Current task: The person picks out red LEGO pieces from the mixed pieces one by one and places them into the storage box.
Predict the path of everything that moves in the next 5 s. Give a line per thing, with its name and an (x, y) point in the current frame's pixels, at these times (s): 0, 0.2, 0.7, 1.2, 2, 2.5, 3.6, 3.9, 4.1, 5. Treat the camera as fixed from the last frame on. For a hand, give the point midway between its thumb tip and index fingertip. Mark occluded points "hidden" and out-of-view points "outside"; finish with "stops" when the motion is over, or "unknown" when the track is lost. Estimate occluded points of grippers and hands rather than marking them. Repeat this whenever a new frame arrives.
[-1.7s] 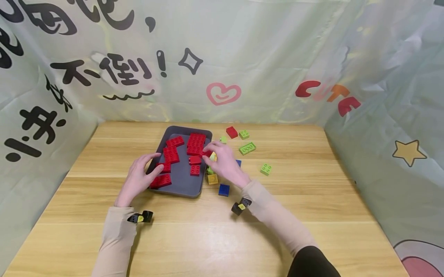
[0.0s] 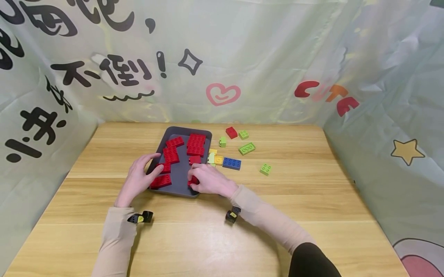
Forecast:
rectangular red LEGO brick: (232, 132) (232, 132) (232, 132) (232, 132) (232, 132) (232, 132) (234, 135) (235, 134) (232, 133) (217, 128)
left hand: (164, 161) (164, 161) (164, 161) (163, 162) (173, 160) (203, 147) (237, 134) (237, 134) (235, 134) (217, 132)
right hand: (193, 185) (194, 185) (194, 186) (194, 186) (239, 157) (251, 152) (257, 152) stops

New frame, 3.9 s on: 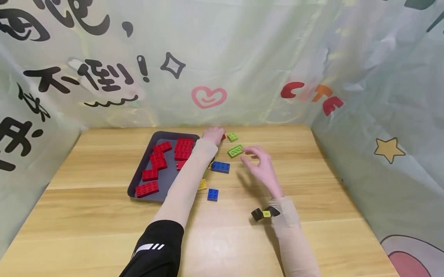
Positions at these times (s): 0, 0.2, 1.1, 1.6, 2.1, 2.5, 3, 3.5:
rectangular red LEGO brick: (223, 137) (220, 136) (203, 132) (165, 163) (166, 170) (166, 173) (167, 176) hidden
left hand: (225, 136) (224, 137) (204, 136) (167, 164) (167, 170) (168, 174) (170, 177) unknown

